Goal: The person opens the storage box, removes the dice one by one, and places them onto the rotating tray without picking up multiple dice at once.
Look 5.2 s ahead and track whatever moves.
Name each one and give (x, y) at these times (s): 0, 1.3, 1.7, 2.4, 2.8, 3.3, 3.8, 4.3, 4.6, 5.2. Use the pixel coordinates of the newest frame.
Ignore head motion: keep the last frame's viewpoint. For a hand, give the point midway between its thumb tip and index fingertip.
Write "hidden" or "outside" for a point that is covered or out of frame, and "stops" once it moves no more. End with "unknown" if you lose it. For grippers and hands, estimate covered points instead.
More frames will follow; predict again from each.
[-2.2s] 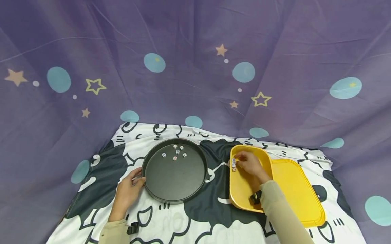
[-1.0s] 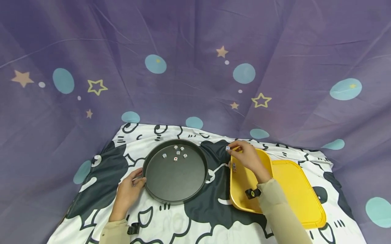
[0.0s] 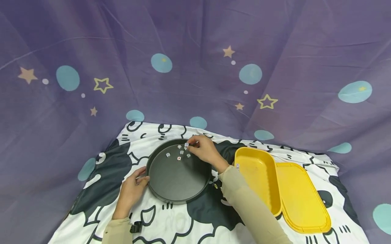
small white die: (186, 145) (184, 154) stops
small white die: (238, 165) (238, 165) (238, 165) (238, 165) (238, 165) (238, 165) (240, 157) (223, 146) (200, 141) (178, 144)
right hand: (183, 146) (182, 142) (213, 143) (236, 162) (235, 164) (234, 165) (235, 157) (217, 147) (195, 143) (173, 145)

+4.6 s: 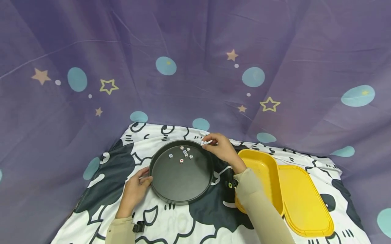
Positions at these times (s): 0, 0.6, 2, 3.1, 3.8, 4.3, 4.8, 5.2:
small white die: (203, 142) (181, 145) (183, 155) stops
small white die: (240, 171) (240, 171) (240, 171) (239, 171) (242, 165) (237, 155) (209, 147) (188, 141)
right hand: (198, 144) (176, 146) (233, 152) (236, 171) (238, 166) (232, 157) (206, 148) (184, 142)

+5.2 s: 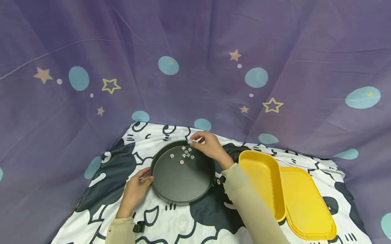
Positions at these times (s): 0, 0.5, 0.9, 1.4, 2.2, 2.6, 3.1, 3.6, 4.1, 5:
small white die: (190, 142) (184, 143) (176, 152) stops
small white die: (241, 177) (241, 177) (241, 177) (241, 177) (241, 177) (241, 177) (244, 172) (238, 158) (211, 145) (185, 142)
right hand: (186, 142) (179, 144) (185, 141) (225, 147) (237, 176) (237, 177) (240, 172) (233, 158) (207, 146) (180, 143)

